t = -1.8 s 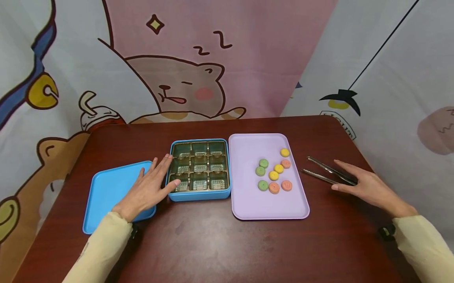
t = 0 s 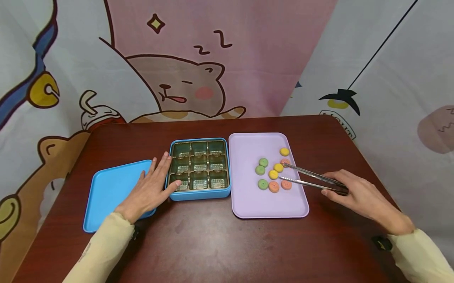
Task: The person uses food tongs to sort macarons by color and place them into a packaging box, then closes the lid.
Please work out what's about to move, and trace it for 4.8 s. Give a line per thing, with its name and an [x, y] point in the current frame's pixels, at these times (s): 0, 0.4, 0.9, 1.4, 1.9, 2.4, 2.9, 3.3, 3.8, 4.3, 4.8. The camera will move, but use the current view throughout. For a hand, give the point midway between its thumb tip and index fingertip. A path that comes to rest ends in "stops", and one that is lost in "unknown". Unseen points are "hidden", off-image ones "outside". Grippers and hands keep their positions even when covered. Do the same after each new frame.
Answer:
metal tongs: [316, 181] [303, 187] [292, 186] [291, 186] [290, 186] [276, 179] [255, 176] [233, 176] [215, 177] [207, 178] [205, 179]
green macaron: [262, 185] [262, 185] [262, 185] [262, 185] [262, 183] [247, 177] [223, 173] [201, 175] [185, 178] [180, 181] [180, 186]
right hand: [329, 187] [318, 193] [311, 192] [310, 191] [310, 191] [296, 185] [273, 180] [250, 178] [234, 178] [226, 179] [224, 179]

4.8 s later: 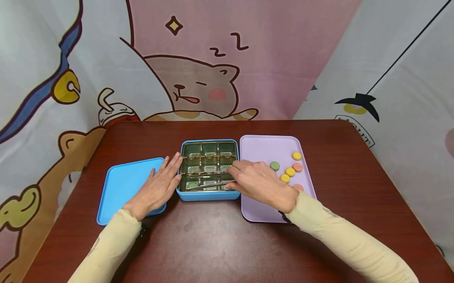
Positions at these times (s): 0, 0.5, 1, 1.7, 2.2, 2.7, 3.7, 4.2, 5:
metal tongs: [216, 180] [236, 172] [278, 166] [301, 178] [301, 179] [298, 182] [297, 183] [297, 182] [273, 170]
green macaron: [271, 173] [271, 173] [271, 173] [271, 173] [271, 173] [267, 179] [267, 179] [266, 176] [241, 166]
right hand: [234, 181] [256, 175] [300, 175] [321, 187] [322, 189] [318, 190] [317, 191] [317, 190] [291, 176]

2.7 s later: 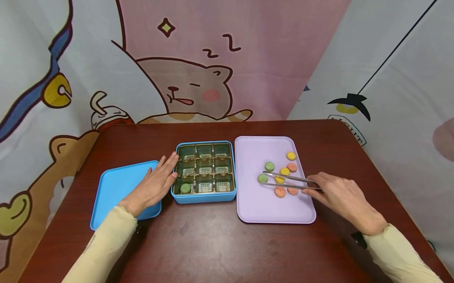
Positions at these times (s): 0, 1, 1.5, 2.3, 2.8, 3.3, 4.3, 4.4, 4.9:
metal tongs: [293, 182] [292, 183] [292, 181] [267, 170] [247, 166] [229, 162] [215, 164] stops
green macaron: [262, 179] [263, 179] [261, 177] [236, 166] [215, 163] [199, 162] [188, 167] [187, 168] [186, 173]
right hand: [313, 189] [311, 190] [312, 189] [285, 176] [267, 170] [249, 166] [233, 166] stops

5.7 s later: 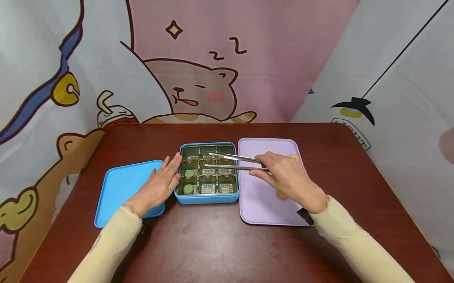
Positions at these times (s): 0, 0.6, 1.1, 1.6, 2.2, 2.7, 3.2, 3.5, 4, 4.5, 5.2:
metal tongs: [238, 163] [275, 165] [294, 169] [299, 171] [300, 172] [300, 173] [301, 173] [301, 173] [301, 173] [301, 172] [299, 170]
right hand: [260, 170] [297, 175] [313, 179] [319, 181] [321, 180] [320, 180] [320, 181] [320, 181] [320, 182] [321, 180] [319, 178]

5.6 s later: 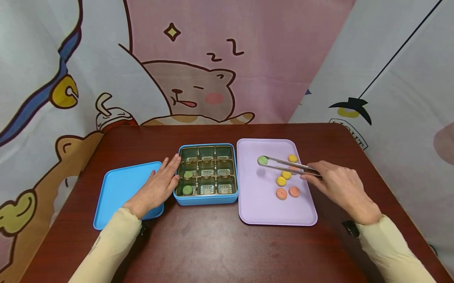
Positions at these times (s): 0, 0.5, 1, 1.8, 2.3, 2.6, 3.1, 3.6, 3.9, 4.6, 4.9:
metal tongs: [292, 167] [283, 163] [267, 158] [233, 153] [219, 150] [216, 150] [214, 153] [221, 152] [236, 151] [265, 159] [285, 168]
green macaron: [262, 160] [253, 156] [237, 152] [203, 151] [193, 152] [191, 151] [189, 154] [190, 159] stops
right hand: [311, 175] [302, 171] [286, 164] [250, 158] [236, 154] [232, 152] [232, 157] [240, 155] [255, 158] [287, 168] [309, 179]

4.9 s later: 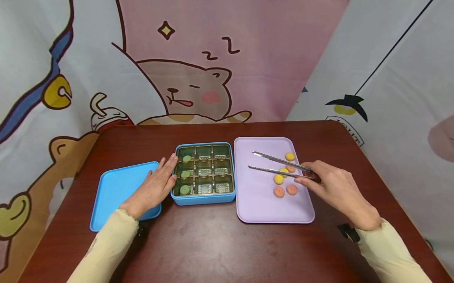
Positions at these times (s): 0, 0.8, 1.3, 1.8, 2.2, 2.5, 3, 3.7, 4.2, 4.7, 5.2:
metal tongs: [282, 167] [313, 190] [315, 197] [309, 199] [308, 198] [306, 200] [307, 199] [303, 193] [293, 190] [281, 186] [268, 184]
pink macaron: [279, 192] [279, 192] [279, 192] [277, 194] [275, 195] [275, 195] [276, 194] [271, 189] [260, 186] [248, 183] [234, 184]
right hand: [305, 177] [333, 198] [335, 204] [330, 206] [330, 206] [328, 206] [327, 205] [323, 201] [314, 197] [301, 192] [286, 188]

